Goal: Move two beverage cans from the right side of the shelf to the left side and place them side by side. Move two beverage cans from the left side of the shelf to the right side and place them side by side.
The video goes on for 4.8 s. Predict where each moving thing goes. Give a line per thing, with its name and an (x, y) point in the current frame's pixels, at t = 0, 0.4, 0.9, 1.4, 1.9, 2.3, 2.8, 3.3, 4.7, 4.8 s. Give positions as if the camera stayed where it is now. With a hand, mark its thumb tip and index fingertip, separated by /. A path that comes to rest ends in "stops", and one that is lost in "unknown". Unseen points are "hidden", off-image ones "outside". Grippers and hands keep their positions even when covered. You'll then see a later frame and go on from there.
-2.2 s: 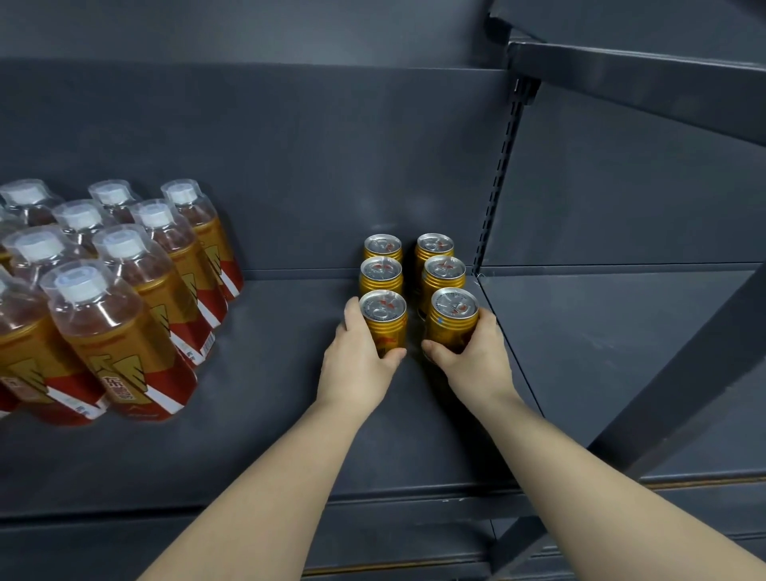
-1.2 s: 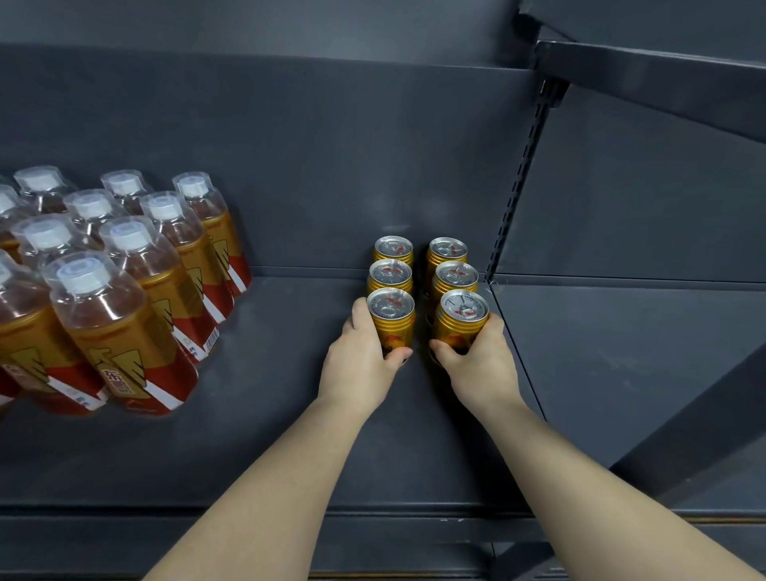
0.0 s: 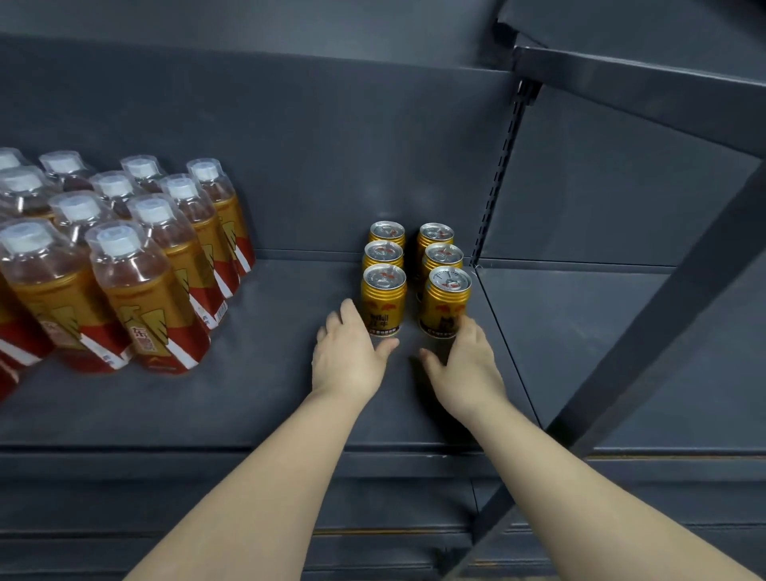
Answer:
left hand: (395, 335)/(345, 296) (408, 419)/(361, 372) (512, 537)/(454, 444) outside outside outside outside outside outside outside
right hand: (419, 347)/(456, 312) (435, 435)/(457, 372) (530, 556)/(550, 464) outside outside outside outside outside outside outside

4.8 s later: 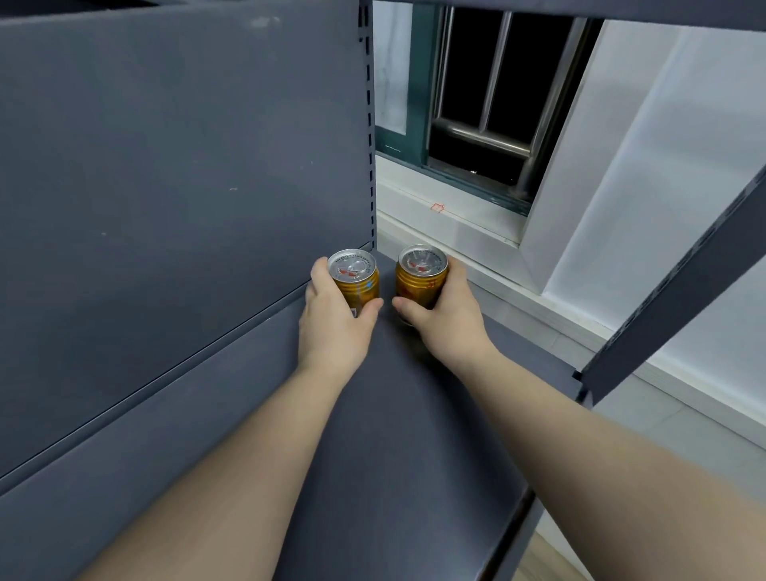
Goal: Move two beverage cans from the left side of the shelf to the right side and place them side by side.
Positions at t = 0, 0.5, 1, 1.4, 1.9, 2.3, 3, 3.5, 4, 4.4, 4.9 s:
gold beverage can: (356, 279) (342, 305) (281, 507) outside hidden hidden hidden hidden hidden hidden hidden
gold beverage can: (420, 278) (415, 307) (409, 477) outside hidden hidden hidden hidden hidden hidden hidden
left hand: (381, 299)/(328, 259) (368, 325)/(315, 285) (332, 519)/(225, 475) outside unknown
right hand: (395, 302)/(432, 265) (391, 321)/(428, 280) (377, 511)/(419, 403) outside unknown

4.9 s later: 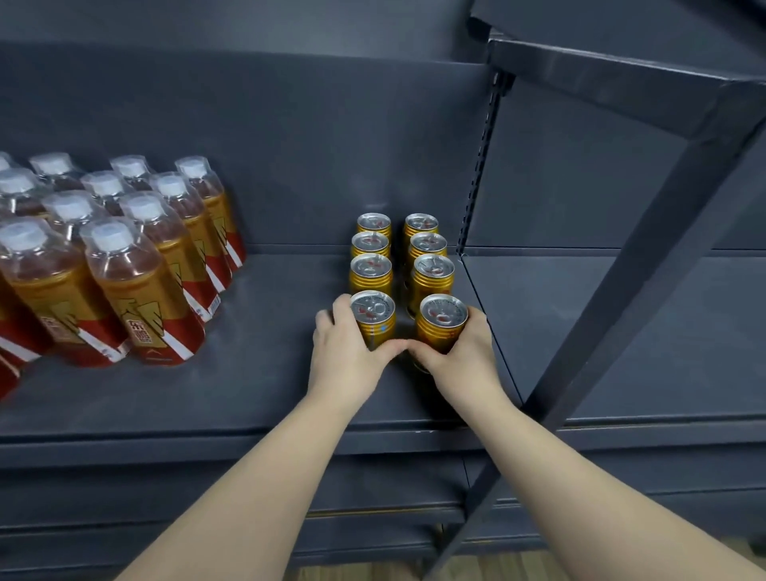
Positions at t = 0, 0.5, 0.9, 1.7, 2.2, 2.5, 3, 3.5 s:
left hand: (405, 337)/(351, 291) (386, 338)/(349, 294) (380, 338)/(351, 292) (391, 334)/(354, 288) (384, 330)/(355, 282) (391, 329)/(356, 284) (390, 331)/(353, 286) (387, 343)/(335, 292)
right hand: (404, 337)/(455, 302) (418, 340)/(460, 298) (423, 340)/(461, 295) (416, 338)/(455, 296) (417, 330)/(452, 287) (409, 330)/(454, 285) (411, 327)/(449, 290) (409, 339)/(472, 295)

